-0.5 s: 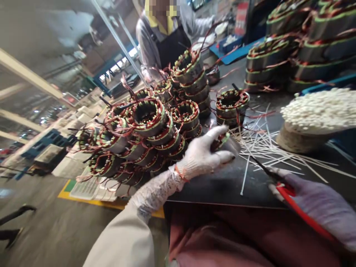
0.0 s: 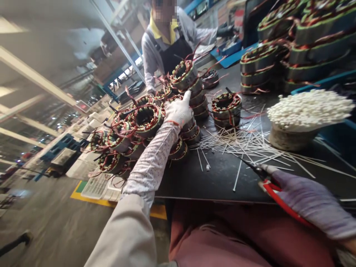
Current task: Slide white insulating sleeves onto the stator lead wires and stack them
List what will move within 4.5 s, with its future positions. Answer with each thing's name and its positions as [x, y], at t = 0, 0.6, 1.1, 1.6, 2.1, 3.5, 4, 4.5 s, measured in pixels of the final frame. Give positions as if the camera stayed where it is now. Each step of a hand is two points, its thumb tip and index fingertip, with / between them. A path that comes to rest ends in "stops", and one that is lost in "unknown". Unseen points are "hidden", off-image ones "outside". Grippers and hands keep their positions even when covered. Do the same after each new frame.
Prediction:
copper-wound stator with lead wires: [226, 107] [229, 104] [219, 163] [216, 164] [219, 162] [217, 162] stops
red-handled scissors: hidden [258, 176] [267, 169] [250, 174] [261, 175] stops
white insulating sleeve: hidden hidden hidden hidden hidden hidden [226, 195] [214, 173]
left hand: [189, 111]/[189, 95] [233, 108]/[228, 92] [215, 182]/[226, 166] [190, 155]/[200, 163] [213, 179]/[214, 170] [207, 177]/[210, 171] [211, 179]/[217, 168] [214, 175]/[216, 158]

